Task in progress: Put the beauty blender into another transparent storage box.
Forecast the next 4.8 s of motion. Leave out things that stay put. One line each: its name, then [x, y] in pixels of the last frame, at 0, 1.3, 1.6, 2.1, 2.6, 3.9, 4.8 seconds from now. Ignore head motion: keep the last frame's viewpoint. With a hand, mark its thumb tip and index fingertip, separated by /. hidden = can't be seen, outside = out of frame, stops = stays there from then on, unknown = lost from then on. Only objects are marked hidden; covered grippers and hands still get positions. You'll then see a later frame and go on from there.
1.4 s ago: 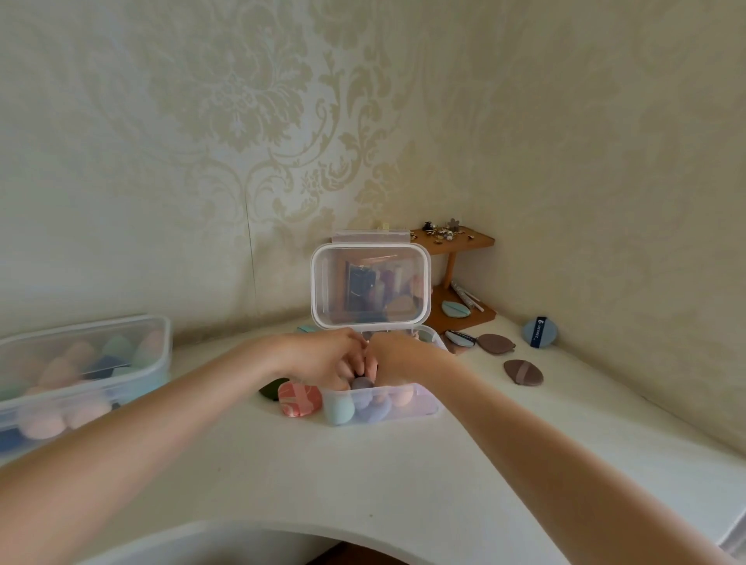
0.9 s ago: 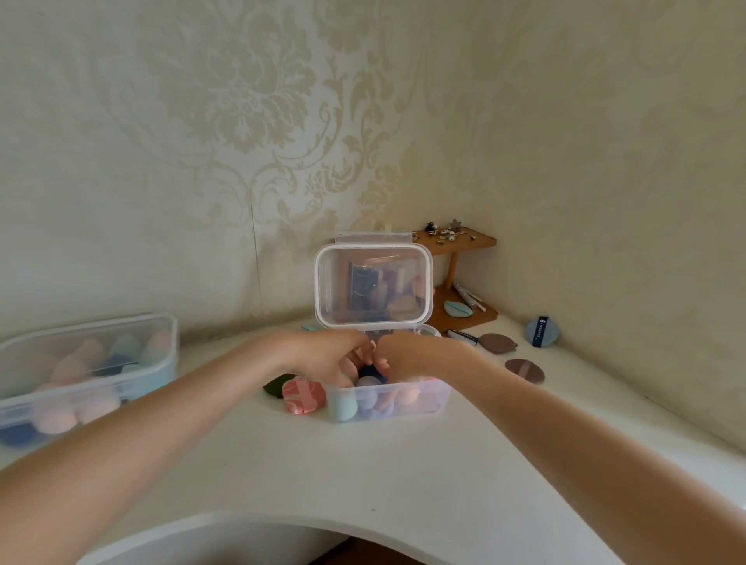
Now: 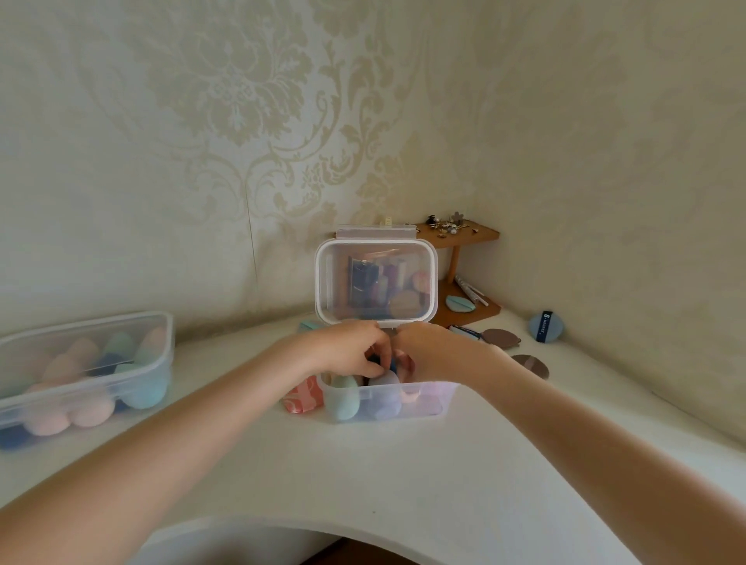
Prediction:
clear lidded sponge box: [385, 384] [385, 384] [385, 375] [392, 372] [378, 370] [284, 352] [287, 351]
blue beauty blender: hidden hidden hidden hidden hidden [426, 295] [374, 300]
left hand: [380, 371]/[384, 371] [389, 313]/[406, 321] [340, 246]/[331, 218] [388, 395]/[373, 371] [379, 392]/[367, 367] [333, 344]/[312, 332] [288, 330]/[276, 336]
right hand: [393, 363]/[393, 365] [429, 318]/[430, 321] [422, 264]/[426, 241] [401, 358]/[412, 356] [406, 385]/[401, 346] [411, 312]/[422, 289] [349, 314]/[360, 278]

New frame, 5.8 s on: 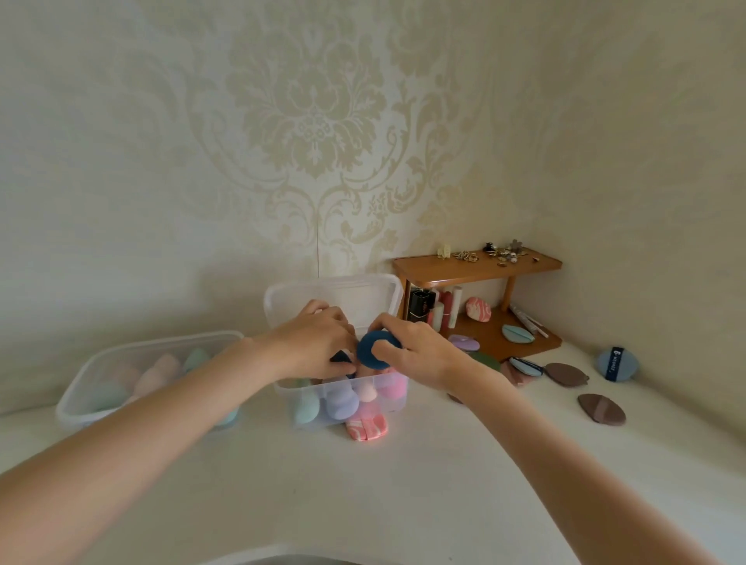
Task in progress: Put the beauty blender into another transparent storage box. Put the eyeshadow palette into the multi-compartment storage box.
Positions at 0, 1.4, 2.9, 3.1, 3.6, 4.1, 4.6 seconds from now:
clear lidded sponge box: [344, 379] [344, 385] [300, 325] [189, 322] [132, 356] outside outside
dark blue beauty blender: [340, 358] [337, 377] outside stops
blue beauty blender: [378, 348] [373, 401] [26, 407] stops
dark olive round puff: [339, 413] [339, 413] [339, 413] [339, 413] [339, 413] [339, 413] [367, 390]
left hand: [358, 362]/[363, 360] [338, 372]/[357, 382] [273, 339]/[265, 319] [152, 334]/[143, 317] outside outside [21, 340]/[52, 325]
right hand: [365, 343]/[365, 341] [361, 387]/[370, 376] [352, 323]/[349, 305] [252, 318]/[253, 299] [176, 384]/[234, 317] [204, 384]/[222, 344] [223, 392]/[206, 365]

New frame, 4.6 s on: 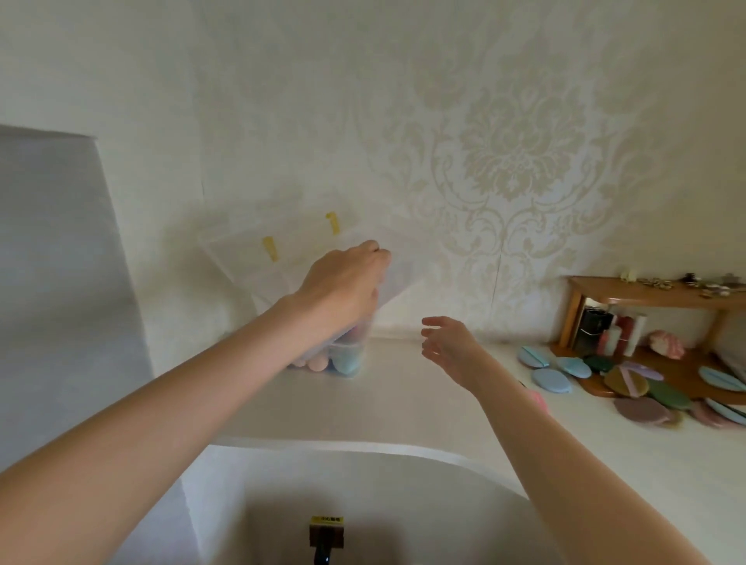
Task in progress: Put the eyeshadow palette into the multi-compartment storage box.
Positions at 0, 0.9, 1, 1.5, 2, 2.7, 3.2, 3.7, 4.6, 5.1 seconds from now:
clear multi-compartment box with yellow handle: [338, 285] [491, 377] [492, 377] [483, 382] stops
dark olive round puff: [542, 371] [599, 347] [584, 341] [463, 329] [404, 365] [411, 373] [416, 378] [413, 379] [382, 369] [395, 366]
pink marbled puff: [536, 400] [536, 400] [536, 400] [536, 400] [536, 400] [622, 435] [443, 348] [420, 378] [387, 373] [399, 373]
light blue puff with strap: [533, 358] [533, 358] [533, 358] [533, 358] [533, 358] [533, 358] [533, 358] [533, 358] [533, 358] [557, 343]
left hand: [366, 276]/[374, 273] [481, 393]/[491, 392] [482, 400]/[492, 393] [477, 351]/[475, 316] [418, 374]/[405, 362] [416, 377]/[421, 383] [420, 363]/[416, 369] [417, 368]/[420, 367] [391, 375]/[384, 357] [402, 375]/[397, 362]
right hand: [428, 346]/[417, 326] [575, 350]/[587, 338] [576, 334]/[578, 320] [456, 320]/[462, 304] [429, 335]/[427, 337] [618, 422]/[613, 404] [450, 342]/[454, 336] [425, 360]/[421, 370] [552, 352]/[538, 341] [590, 407]/[559, 389]

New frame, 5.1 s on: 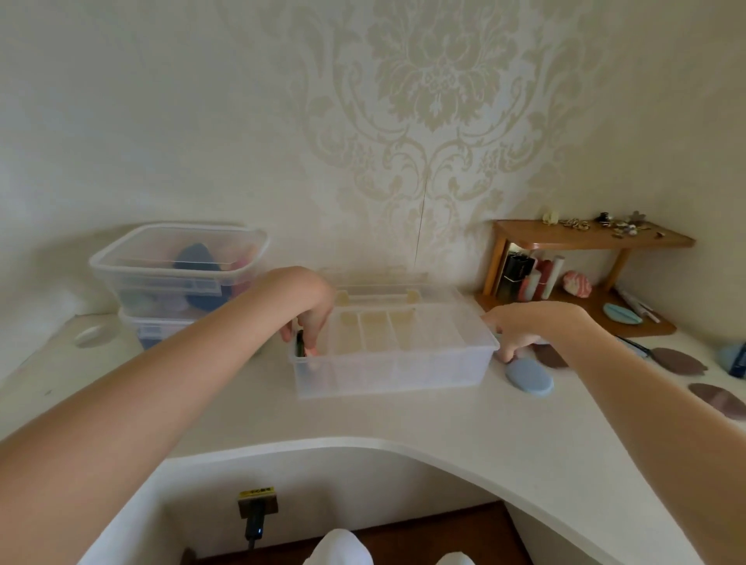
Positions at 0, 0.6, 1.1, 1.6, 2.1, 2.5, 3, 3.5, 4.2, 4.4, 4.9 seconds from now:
dark olive round puff: [300, 344] [387, 348] [388, 353] [389, 351] [389, 351] [391, 347] [384, 349] stops
pink marbled puff: [309, 347] [394, 351] [395, 353] [397, 350] [397, 352] [399, 348] [392, 351] stops
light blue puff with strap: [486, 296] [520, 273] [406, 332] [404, 344] [406, 350] [409, 347] [397, 351] stops
light blue round puff: [529, 375] [529, 375] [529, 375] [529, 375] [529, 375] [576, 409] [422, 313] [409, 327] [402, 352] stops
left hand: [311, 352]/[305, 335] [395, 337]/[392, 335] [393, 340]/[393, 338] [389, 340]/[394, 329] [400, 318]/[409, 319] [388, 311]/[407, 317] [376, 325]/[395, 337] [386, 331]/[408, 338] [388, 331]/[402, 338] [387, 315]/[396, 325] [429, 336]/[442, 330]
right hand: [510, 360]/[481, 343] [531, 260]/[521, 240] [404, 316]/[407, 313] [403, 328]/[394, 323] [586, 368]/[578, 352] [583, 403]/[576, 388] [420, 307]/[424, 282] [396, 315]/[406, 297] [404, 338]/[402, 349] [408, 323]/[391, 314] [574, 352]/[581, 349]

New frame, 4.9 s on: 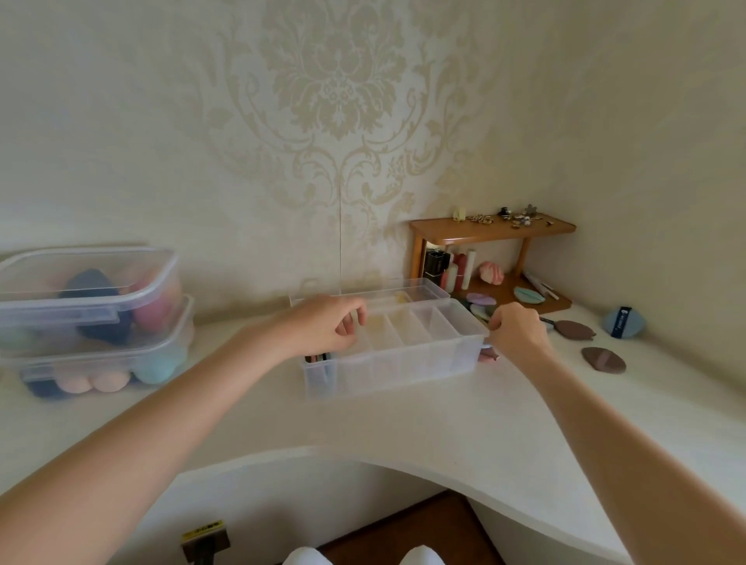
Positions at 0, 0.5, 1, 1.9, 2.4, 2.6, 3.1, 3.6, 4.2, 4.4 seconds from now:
light blue teardrop puff: [488, 340] [491, 297] [325, 345] stops
dusty pink puff: [488, 354] [488, 354] [488, 354] [485, 322] [339, 337] [335, 348] [332, 351] [329, 353] hidden hidden
mustard round puff: hidden hidden [480, 318] [480, 318] [480, 318] [480, 318] [471, 316] [464, 315] [474, 318] [477, 320]
left hand: [352, 336]/[363, 329] [337, 328]/[352, 322] [327, 326]/[338, 319] [327, 323]/[349, 331] [332, 328]/[349, 319] [325, 327]/[343, 321] [343, 350]/[354, 357] [347, 348]/[345, 352] [339, 342]/[340, 347] [353, 343]/[353, 347]
right hand: [486, 334]/[492, 331] [486, 286]/[495, 269] [341, 327]/[334, 326] [489, 311]/[487, 315] [338, 323]/[342, 309] [337, 320]/[337, 309] [402, 268]/[400, 277] [457, 327]/[447, 309] [462, 315]/[460, 308] [475, 323]/[468, 303]

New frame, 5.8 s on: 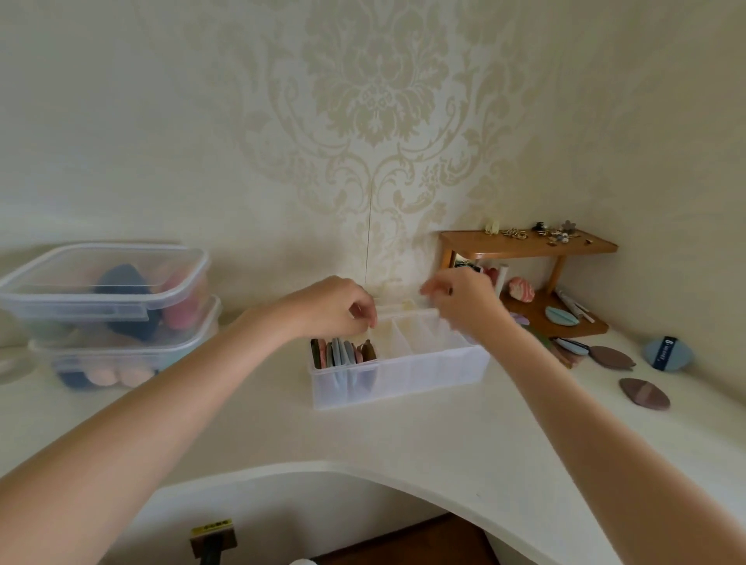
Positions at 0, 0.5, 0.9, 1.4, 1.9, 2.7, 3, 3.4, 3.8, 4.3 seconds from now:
brown round puff: hidden [518, 359] [427, 296] [378, 355] [385, 356] [383, 353] [386, 351] [383, 349] hidden hidden
mustard teardrop puff: [549, 376] [549, 376] [549, 376] [549, 376] [532, 375] [395, 351] [399, 347] [394, 346] hidden hidden
dark green puff with pale strap: [486, 317] [486, 317] [486, 317] [486, 317] [486, 317] [486, 317] [481, 314] [476, 312] [446, 289] [405, 332]
left hand: [364, 321]/[376, 332] [381, 330]/[393, 347] [363, 319]/[379, 322] [375, 333]/[391, 341] [376, 335]/[387, 356] [369, 333]/[388, 354] [379, 332]/[391, 349] [379, 329]/[398, 347] [398, 353]/[390, 350] [392, 348]/[383, 344]
right hand: [440, 286]/[421, 286] [515, 356]/[522, 342] [433, 276]/[435, 267] [409, 306]/[406, 313] [529, 361]/[522, 348] [390, 329]/[388, 331] [467, 288]/[459, 291] [468, 338]/[467, 325] [448, 280]/[452, 268] [394, 327]/[401, 314]

